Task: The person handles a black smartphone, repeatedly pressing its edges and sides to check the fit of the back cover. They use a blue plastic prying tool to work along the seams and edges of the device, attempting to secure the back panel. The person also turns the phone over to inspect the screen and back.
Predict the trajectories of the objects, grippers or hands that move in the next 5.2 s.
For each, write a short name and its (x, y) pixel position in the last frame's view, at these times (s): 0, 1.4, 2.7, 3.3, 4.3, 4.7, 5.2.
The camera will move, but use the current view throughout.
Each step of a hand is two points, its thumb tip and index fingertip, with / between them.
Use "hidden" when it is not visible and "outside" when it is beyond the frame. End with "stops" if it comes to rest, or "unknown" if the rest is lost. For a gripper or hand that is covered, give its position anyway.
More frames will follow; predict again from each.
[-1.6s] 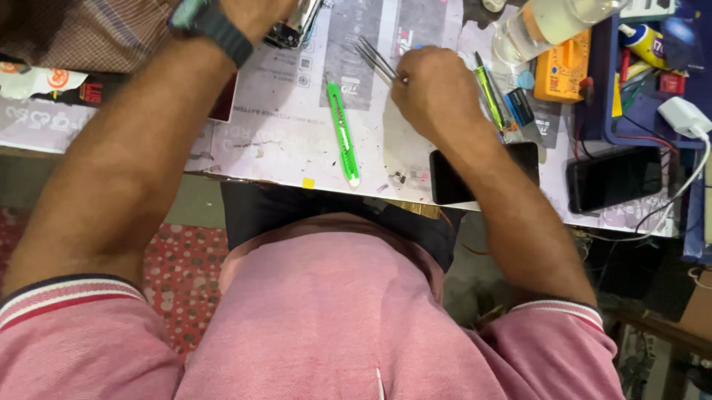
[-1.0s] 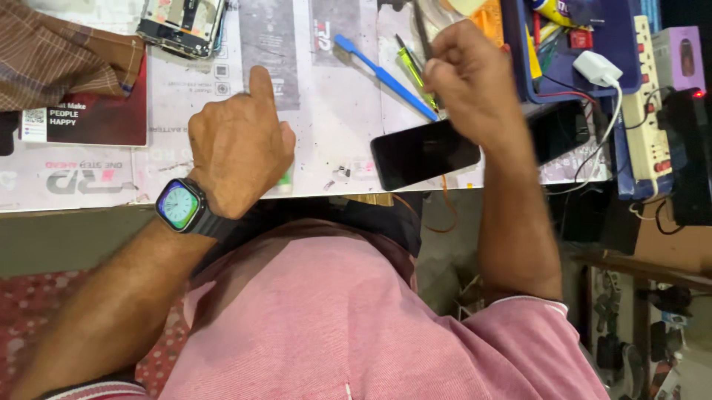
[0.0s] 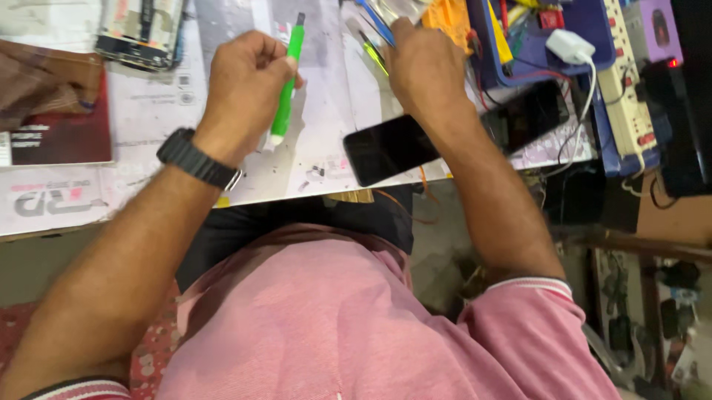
black smartphone: (392, 149) (424, 129) (332, 109) (327, 109) (275, 101) (249, 113) (227, 108)
green utility knife: (288, 80) (373, 60) stops
blue plastic brush tool: (376, 21) (401, 55) stops
left hand: (294, 63)/(293, 59) (404, 173)/(403, 113) (315, 151)/(299, 100) (312, 151)/(304, 85) (284, 117)/(271, 51) (265, 172)/(275, 64) (249, 169)/(238, 41)
right hand: (384, 49)/(400, 43) (449, 86)/(468, 61) (375, 5)/outside (434, 15)/outside (304, 161)/(302, 83) (304, 185)/(316, 86) (297, 183)/(339, 71)

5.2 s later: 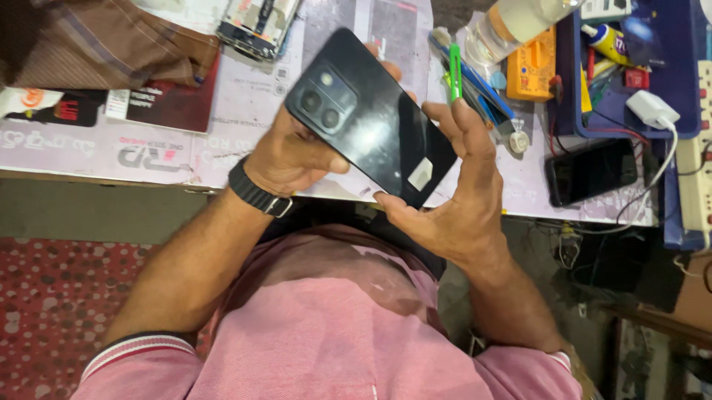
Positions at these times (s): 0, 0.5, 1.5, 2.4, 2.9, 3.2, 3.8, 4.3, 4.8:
black smartphone: (373, 119) (354, 107) (389, 94) (405, 109) (414, 111) (400, 107) (398, 107) (387, 107) (398, 107)
left hand: (349, 173)/(367, 54) (332, 157)/(347, 39) (392, 124)/(346, 36) (410, 167)/(354, 57) (416, 171)/(360, 52) (404, 145)/(343, 22) (395, 136)/(345, 29) (390, 134)/(324, 54) (396, 172)/(303, 53)
right hand: (377, 194)/(462, 102) (379, 190)/(466, 109) (413, 177)/(414, 110) (422, 196)/(416, 117) (420, 197)/(418, 117) (417, 193)/(416, 117) (415, 193)/(415, 119) (405, 192)/(407, 117) (409, 194)/(410, 112)

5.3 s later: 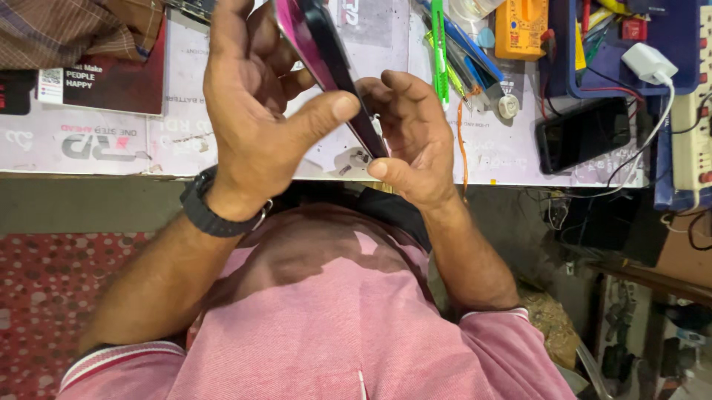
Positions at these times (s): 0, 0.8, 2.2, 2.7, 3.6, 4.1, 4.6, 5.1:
black smartphone: (332, 69) (297, 65) (336, 100) (338, 101) (350, 103) stops
left hand: (349, 102)/outside (238, 77)/outside (326, 169)/outside (332, 170)/(335, 3) (343, 168)/(339, 21) (346, 170)/(341, 28) (351, 172)/(344, 29) (349, 165)/(338, 23)
right hand: (374, 169)/(391, 79) (335, 187)/(398, 89) (333, 175)/(334, 102) (335, 172)/(347, 110) (348, 158)/(365, 121) (354, 164)/(376, 125) (359, 158)/(376, 124) (359, 161)/(381, 95)

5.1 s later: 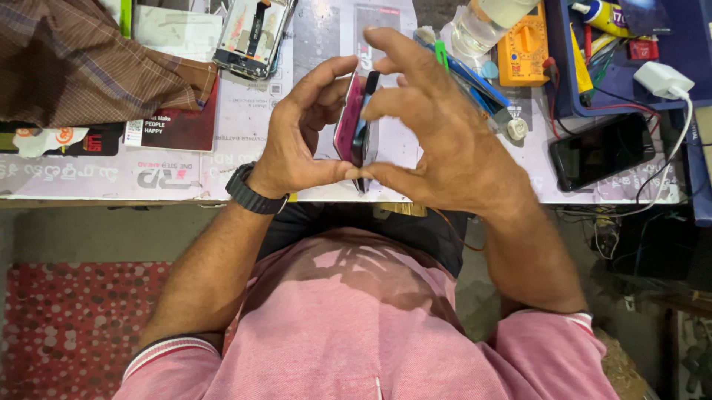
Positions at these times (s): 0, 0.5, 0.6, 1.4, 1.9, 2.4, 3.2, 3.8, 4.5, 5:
black smartphone: (359, 124) (353, 103) (353, 98) (369, 112) (335, 105) (334, 91) (319, 119) (321, 132) (332, 127) (337, 116)
left hand: (359, 178)/(345, 64) (349, 144)/(327, 37) (351, 133)/(331, 33) (323, 101)/(380, 66) (297, 115)/(349, 41) (319, 101)/(341, 51) (304, 119)/(332, 101) (306, 135)/(335, 119) (325, 125)/(344, 96) (304, 65)/(349, 72)
right hand: (366, 172)/(376, 113) (357, 181)/(378, 88) (357, 176)/(377, 86) (438, 141)/(355, 120) (399, 138)/(355, 123) (356, 172)/(378, 103) (355, 175)/(371, 134) (340, 189)/(354, 132) (356, 169)/(368, 99) (366, 151)/(379, 80)

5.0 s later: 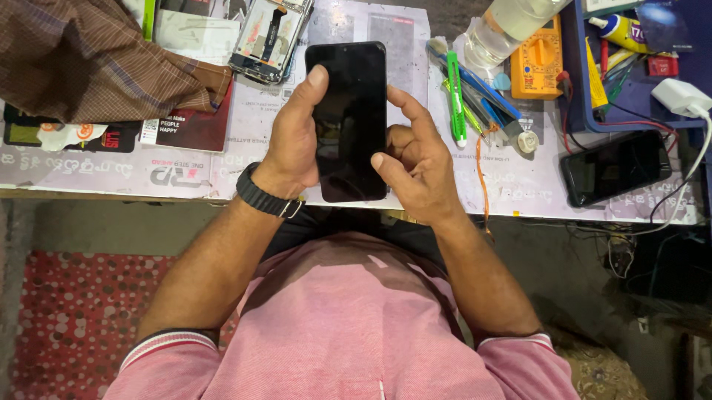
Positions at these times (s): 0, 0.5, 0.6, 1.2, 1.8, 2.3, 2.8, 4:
black smartphone: (348, 122) (348, 121) (349, 121) (329, 147) (326, 152) (328, 148) (336, 120) (337, 128)
left hand: (317, 72)/(363, 79) (318, 69)/(365, 78) (328, 78)/(366, 84) (288, 114)/(330, 110) (279, 126)/(328, 108) (292, 122)/(335, 115) (308, 81)/(338, 73) (310, 67)/(358, 83)
right hand: (377, 158)/(393, 88) (377, 158)/(394, 88) (375, 159)/(394, 89) (353, 201)/(360, 176) (349, 206)/(356, 181) (352, 203)/(367, 158) (366, 176)/(381, 111) (376, 132)/(345, 146)

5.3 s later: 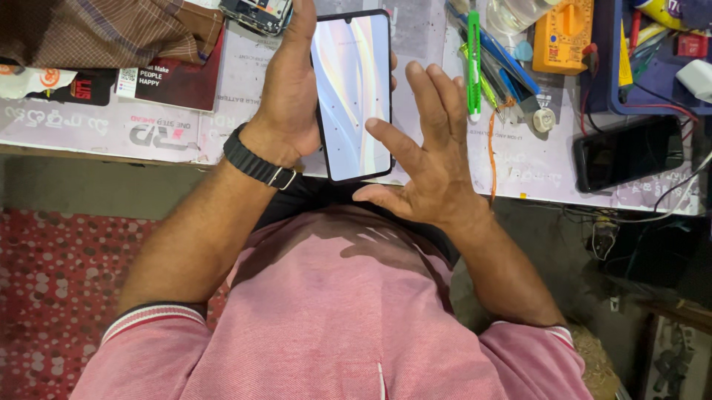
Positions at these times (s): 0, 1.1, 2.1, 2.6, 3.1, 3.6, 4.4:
black smartphone: (354, 97) (349, 120) (367, 86) (380, 71) (376, 75) (372, 71) (369, 70)
left hand: outside/(384, 26) (277, 84)/(372, 74) outside/(396, 24) (365, 68)/(371, 51) (369, 65)/(372, 47) (372, 80)/(374, 23) (378, 116)/(368, 19)
right hand: (352, 193)/(373, 115) (374, 188)/(383, 161) (396, 153)/(382, 126) (391, 140)/(386, 114) (368, 151)/(389, 100) (378, 151)/(384, 95) (388, 156)/(407, 89)

